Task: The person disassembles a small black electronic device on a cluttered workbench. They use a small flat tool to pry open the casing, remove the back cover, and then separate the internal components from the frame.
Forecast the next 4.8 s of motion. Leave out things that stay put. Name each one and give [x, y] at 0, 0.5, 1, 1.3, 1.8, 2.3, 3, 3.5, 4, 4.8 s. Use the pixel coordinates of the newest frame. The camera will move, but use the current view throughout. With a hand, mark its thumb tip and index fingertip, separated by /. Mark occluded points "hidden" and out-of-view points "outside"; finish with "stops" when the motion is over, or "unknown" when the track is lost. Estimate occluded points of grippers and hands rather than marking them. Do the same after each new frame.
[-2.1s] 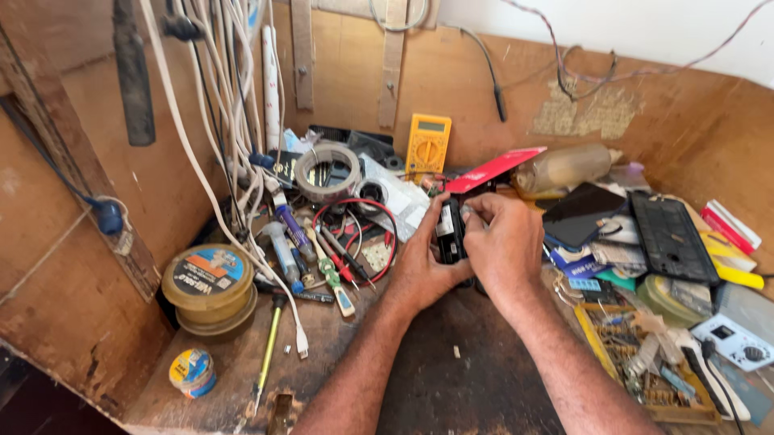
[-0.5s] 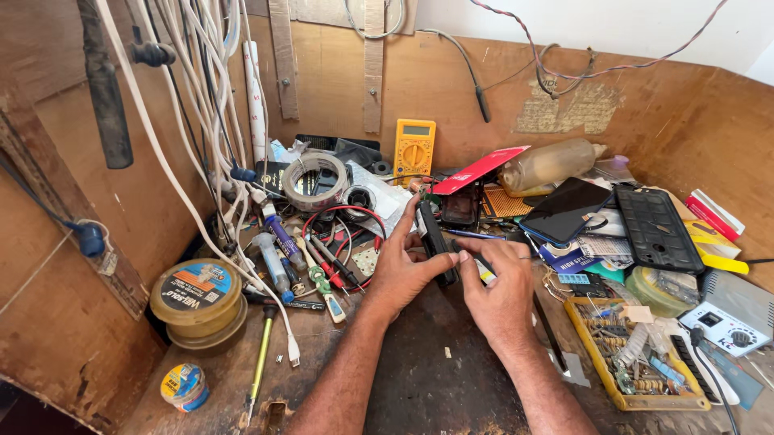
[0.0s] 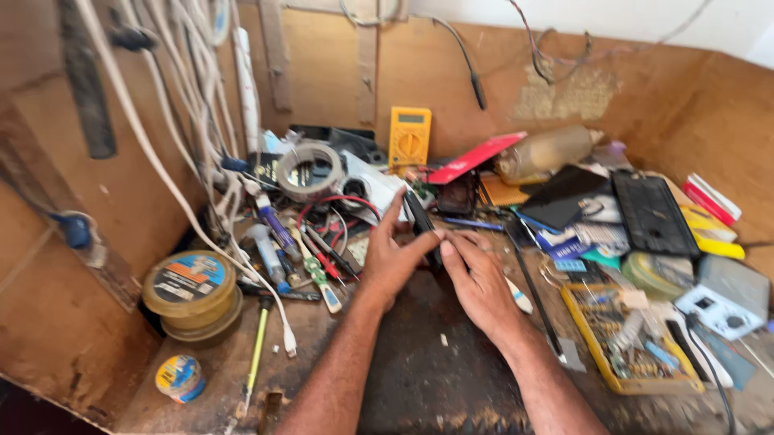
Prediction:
small black phone body with screen and white keypad board: [420, 227] [430, 234] [437, 239] [432, 237] [416, 239] [424, 239] [433, 244] [425, 244] [419, 240] [412, 227]
black phone front cover: [426, 225] [437, 232] [445, 237] [451, 233] [466, 232] [462, 263] [453, 278] [453, 278] [453, 278] [444, 269]
left hand: [438, 236]/[404, 189] [445, 244]/[415, 191] [452, 245]/[420, 194] [447, 246]/[419, 197] [404, 223]/[413, 198] [432, 247]/[430, 210] [437, 259]/[430, 207] [428, 256]/[431, 212] [421, 254]/[425, 218] [411, 237]/[403, 217]
right hand: [444, 248]/[439, 233] [454, 250]/[447, 235] [461, 250]/[453, 234] [472, 245]/[464, 230] [487, 235]/[474, 248] [482, 240]/[477, 240] [453, 240]/[460, 220] [472, 238]/[467, 225] [467, 249]/[461, 245] [422, 281]/[443, 248]

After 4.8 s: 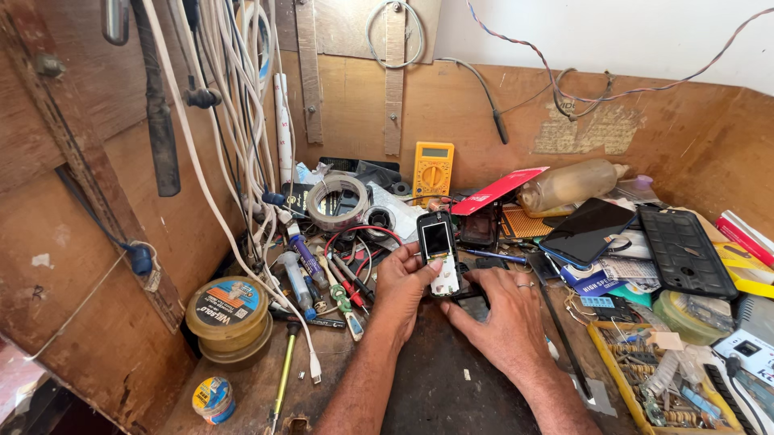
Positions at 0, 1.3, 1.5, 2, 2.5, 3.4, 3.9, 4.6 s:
small black phone body with screen and white keypad board: [439, 254] [439, 263] [438, 265] [429, 258] stops
black phone front cover: [472, 296] [466, 281] stops
small flat pry tool with yellow label: [551, 347] [520, 297] [518, 296] [502, 246] [464, 250] [451, 248] [449, 245] [455, 252]
left hand: [438, 264]/[430, 244] [438, 277]/[424, 240] [436, 278]/[423, 240] [442, 269]/[416, 235] stops
right hand: [449, 308]/[470, 275] [527, 311]/[545, 303] [521, 315]/[538, 314] [500, 257]/[506, 244] [453, 240]/[460, 232] [441, 245]/[449, 236] [440, 243]/[446, 237] [451, 247]/[451, 245]

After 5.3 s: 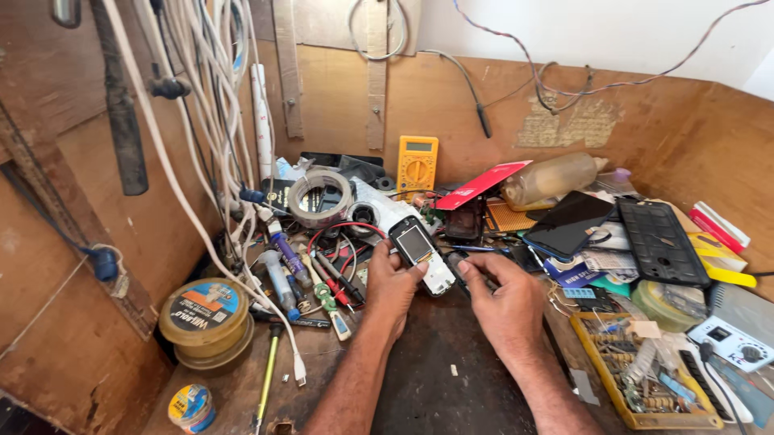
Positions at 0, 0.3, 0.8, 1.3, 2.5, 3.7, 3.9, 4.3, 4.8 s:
small black phone body with screen and white keypad board: [422, 255] [423, 256] [426, 257] [430, 259] [439, 262] stops
left hand: [424, 266]/[405, 238] [426, 266]/[406, 236] [429, 268]/[409, 237] [432, 268]/[413, 237] [440, 269]/[427, 239] [432, 248]/[448, 237] [431, 247]/[445, 235] [434, 252]/[441, 244] [437, 254]/[449, 246]

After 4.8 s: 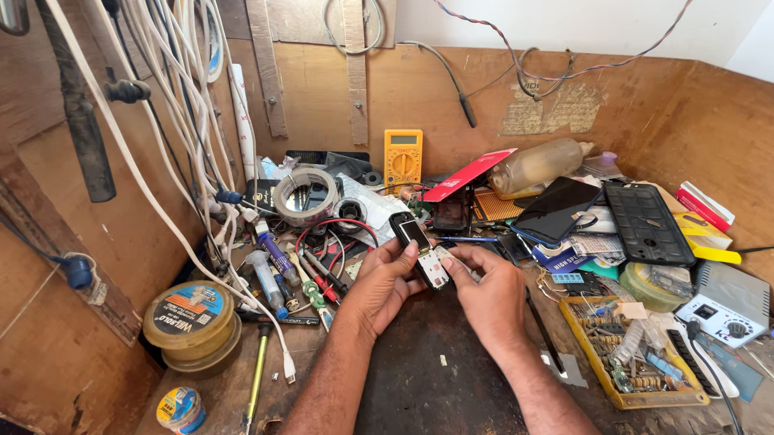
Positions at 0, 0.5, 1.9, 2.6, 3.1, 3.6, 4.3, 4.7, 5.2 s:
small black phone body with screen and white keypad board: [420, 250] [408, 242] stops
small flat pry tool with yellow label: [457, 263] [452, 256] [443, 281] [436, 267] [453, 260] [456, 264] [447, 270] stops
left hand: [414, 245]/[426, 237] [396, 234]/[413, 227] [414, 249]/[412, 225] [415, 249]/[405, 226] [399, 237]/[407, 230] [394, 238]/[397, 230] [389, 239]/[394, 231] [390, 241]/[393, 234] [393, 239]/[397, 238]
right hand: [448, 260]/[453, 251] [453, 257]/[451, 253] [432, 274]/[432, 264] [429, 277]/[433, 269] [451, 258]/[454, 249] [449, 258]/[451, 249] [440, 266]/[442, 259] stops

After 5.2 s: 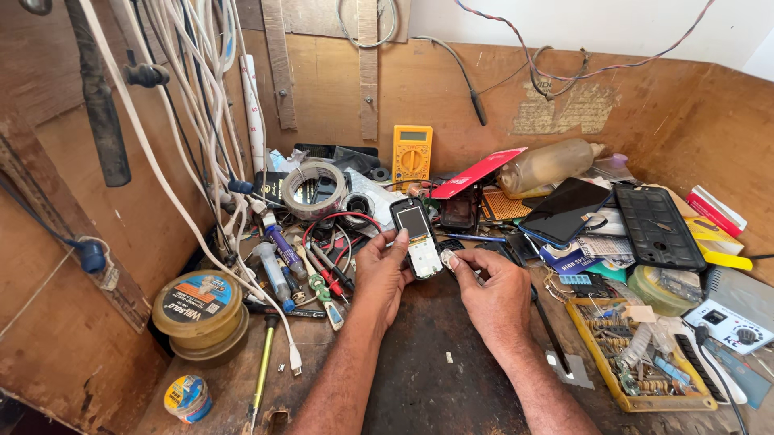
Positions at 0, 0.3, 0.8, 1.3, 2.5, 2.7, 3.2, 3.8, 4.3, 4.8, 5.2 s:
small black phone body with screen and white keypad board: [416, 238] [411, 238] [414, 240] [415, 242] [398, 237] [398, 237] [402, 239] [406, 242] stops
small flat pry tool with yellow label: [461, 266] [453, 266] [456, 266] [453, 266] [441, 231] [431, 224] [430, 231] [434, 235] [434, 241] [433, 249] [452, 263]
left hand: [403, 233]/[407, 232] [396, 232]/[407, 231] [401, 234]/[412, 235] [404, 234]/[417, 234] [422, 246]/[388, 219] [423, 244]/[390, 220] [427, 240]/[393, 227] [433, 253]/[396, 221] stops
right hand: [454, 261]/[455, 253] [447, 262]/[448, 254] [448, 261]/[450, 254] [448, 263]/[449, 256] [433, 228]/[440, 222] [421, 218]/[428, 211] [419, 224]/[427, 217] [429, 231]/[432, 229] [431, 239]/[438, 233] [428, 243]/[429, 241] [432, 244]/[432, 244]

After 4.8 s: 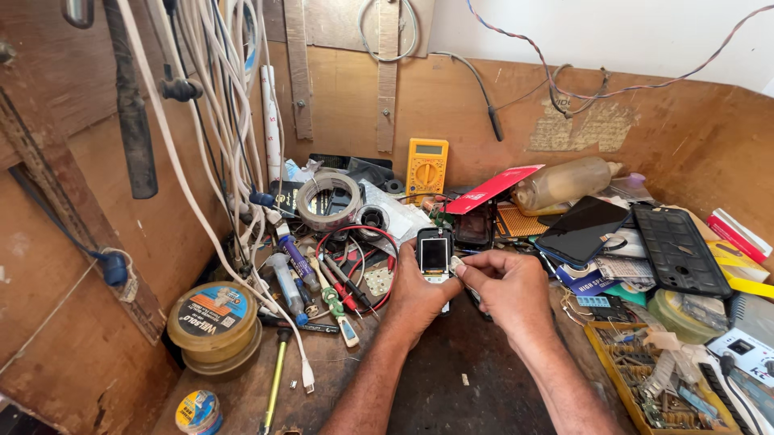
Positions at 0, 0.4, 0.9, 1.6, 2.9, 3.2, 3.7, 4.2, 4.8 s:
small black phone body with screen and white keypad board: [434, 266] [434, 269] [435, 271] [427, 271] [435, 266] [448, 268] [436, 251] [454, 279] [460, 293]
small flat pry tool with yellow label: [464, 274] [484, 290] [482, 291] [473, 302] [522, 279] [525, 268] [505, 288] [542, 263] [493, 277]
left hand: [462, 277]/[427, 243] [466, 281]/[429, 241] [445, 261]/[437, 243] [404, 243]/[424, 243] [449, 268]/[428, 233] [452, 280]/[429, 241] [424, 254]/[401, 234] [444, 257]/[444, 238] [459, 280]/[445, 251]
right hand: [459, 268]/[459, 266] [463, 270]/[463, 269] [463, 269]/[463, 269] [456, 281]/[454, 280] [518, 260]/[516, 258] [528, 261]/[525, 262] [480, 292]/[511, 282] [529, 247]/[498, 273] [488, 269]/[491, 267]

